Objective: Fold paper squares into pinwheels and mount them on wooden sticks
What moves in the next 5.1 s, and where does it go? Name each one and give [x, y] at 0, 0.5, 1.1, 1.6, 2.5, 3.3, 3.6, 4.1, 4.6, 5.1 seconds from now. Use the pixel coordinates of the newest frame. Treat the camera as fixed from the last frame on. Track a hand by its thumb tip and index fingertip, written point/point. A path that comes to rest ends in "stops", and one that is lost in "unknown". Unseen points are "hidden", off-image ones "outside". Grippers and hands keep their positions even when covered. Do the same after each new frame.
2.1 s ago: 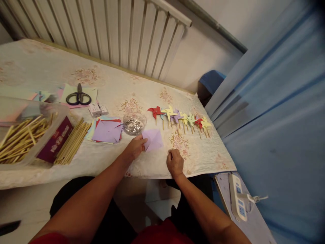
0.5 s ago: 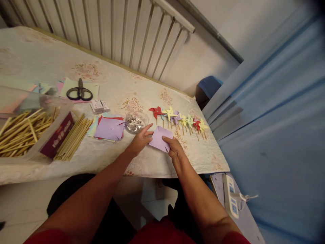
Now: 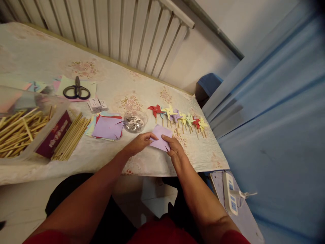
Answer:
purple paper square (pinwheel): [161, 138] [161, 138] [159, 140] [159, 140] [158, 141] [158, 141] [157, 137] [153, 136] [153, 136] [150, 136]
left hand: [154, 143]/[157, 140] [157, 142]/[155, 142] [154, 140]/[155, 142] [156, 145]/[154, 145] [154, 143]/[152, 143] [154, 142]/[151, 143] [150, 132]/[150, 132] [153, 140]/[153, 136] [153, 139]/[152, 140] [151, 139]/[150, 141]
right hand: [161, 136]/[161, 133] [159, 137]/[160, 134] [159, 137]/[159, 134] [158, 138]/[159, 136] [157, 140]/[157, 138] [155, 141]/[156, 138] [157, 138]/[159, 134] [154, 138]/[155, 135] stops

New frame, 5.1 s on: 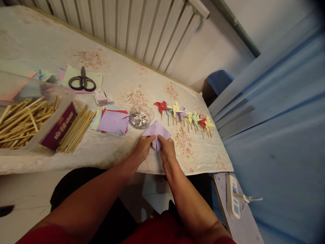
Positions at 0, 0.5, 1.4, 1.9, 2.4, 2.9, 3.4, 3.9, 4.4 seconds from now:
purple paper square (pinwheel): [156, 133] [157, 134] [158, 133] [158, 134] [159, 134] [162, 142] [163, 144] [164, 136] [160, 136]
left hand: [157, 136]/[156, 138] [157, 135]/[156, 138] [159, 137]/[156, 142] [159, 137]/[156, 142] [160, 137]/[158, 140] [162, 145]/[161, 146] [163, 145]/[162, 144] [163, 139]/[163, 138] [160, 137]/[159, 138]
right hand: [159, 136]/[159, 133] [167, 147]/[164, 141] [160, 139]/[159, 143] [160, 139]/[159, 143] [172, 137]/[174, 136] [164, 142]/[163, 141] [164, 144]/[163, 141] [165, 135]/[166, 132] [160, 136]/[161, 133]

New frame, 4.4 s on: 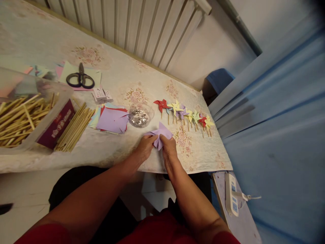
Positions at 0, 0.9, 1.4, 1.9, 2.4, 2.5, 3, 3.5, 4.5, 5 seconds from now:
purple paper square (pinwheel): [160, 135] [159, 134] [160, 133] [160, 134] [160, 135] [160, 135] [159, 135] [159, 135] [162, 144] [164, 135]
left hand: [160, 136]/[159, 137] [158, 135]/[155, 138] [160, 135]/[158, 138] [160, 136]/[158, 138] [161, 136]/[160, 137] [161, 136]/[160, 138] [161, 137]/[159, 137] [159, 136]/[158, 138] [163, 145]/[162, 145] [156, 127]/[161, 134]
right hand: [160, 135]/[161, 132] [163, 146]/[159, 142] [160, 138]/[160, 142] [160, 138]/[160, 142] [160, 138]/[160, 142] [160, 138]/[160, 142] [160, 138]/[160, 142] [166, 139]/[166, 139] [163, 144]/[163, 144] [166, 134]/[167, 134]

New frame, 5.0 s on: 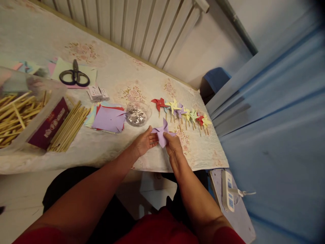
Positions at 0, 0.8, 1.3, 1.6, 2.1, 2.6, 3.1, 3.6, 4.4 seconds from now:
purple paper square (pinwheel): [162, 134] [156, 135] [156, 134] [156, 134] [156, 134] [156, 134] [156, 133] [156, 133] [154, 132]
left hand: [153, 126]/[158, 133] [158, 134]/[157, 134] [157, 132]/[156, 133] [157, 133]/[156, 133] [156, 133]/[155, 135] [159, 135]/[157, 137] [159, 135]/[155, 138] [159, 135]/[155, 138] [155, 132]/[153, 134]
right hand: [164, 133]/[165, 133] [158, 134]/[159, 136] [163, 136]/[162, 137] [163, 146]/[160, 141] [161, 145]/[155, 140] [159, 137]/[158, 141] [159, 137]/[159, 140] [159, 137]/[159, 140] [166, 136]/[166, 134]

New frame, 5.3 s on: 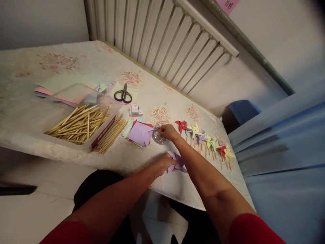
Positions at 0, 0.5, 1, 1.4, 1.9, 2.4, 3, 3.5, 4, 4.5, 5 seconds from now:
small metal pin: hidden hidden [185, 136] hidden hidden hidden hidden hidden [179, 169] [179, 155] [179, 156]
right hand: [162, 134]/[161, 134] [162, 129]/[161, 131] [185, 135]/[187, 136] [184, 168]/[184, 171] [174, 176]/[172, 179] [173, 179]/[170, 181] [173, 179]/[172, 182] [173, 181]/[171, 183] [181, 171]/[179, 171] [182, 155]/[179, 157] [181, 155]/[179, 156]

